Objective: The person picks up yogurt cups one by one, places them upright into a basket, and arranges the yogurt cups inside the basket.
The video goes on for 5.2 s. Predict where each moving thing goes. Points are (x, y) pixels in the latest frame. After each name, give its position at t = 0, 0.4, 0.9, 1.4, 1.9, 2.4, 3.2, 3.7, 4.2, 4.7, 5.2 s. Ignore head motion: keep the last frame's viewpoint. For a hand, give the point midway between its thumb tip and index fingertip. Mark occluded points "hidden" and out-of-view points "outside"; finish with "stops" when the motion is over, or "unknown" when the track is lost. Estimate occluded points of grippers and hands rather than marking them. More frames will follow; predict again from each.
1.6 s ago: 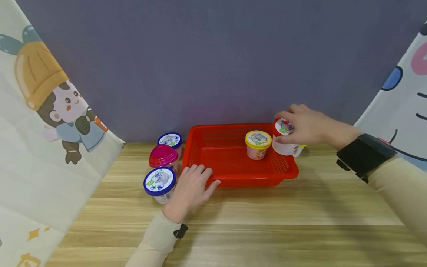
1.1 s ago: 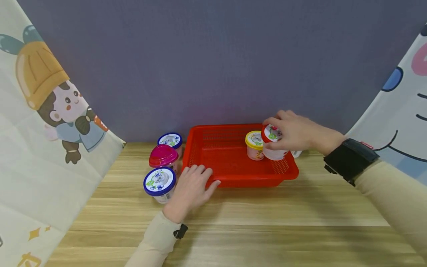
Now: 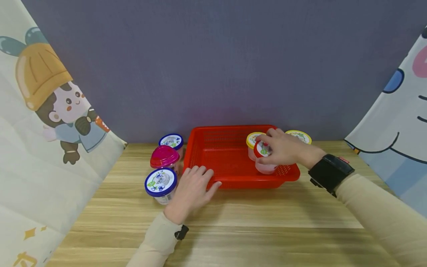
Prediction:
yogurt cup with red lid: (267, 156) (265, 160) (265, 162) (265, 165) (265, 165) (265, 164) (267, 161) stops
right hand: (260, 151) (258, 156) (257, 162) (255, 163) (256, 164) (257, 160) (258, 146) (265, 139) (274, 132) (281, 125) (286, 121)

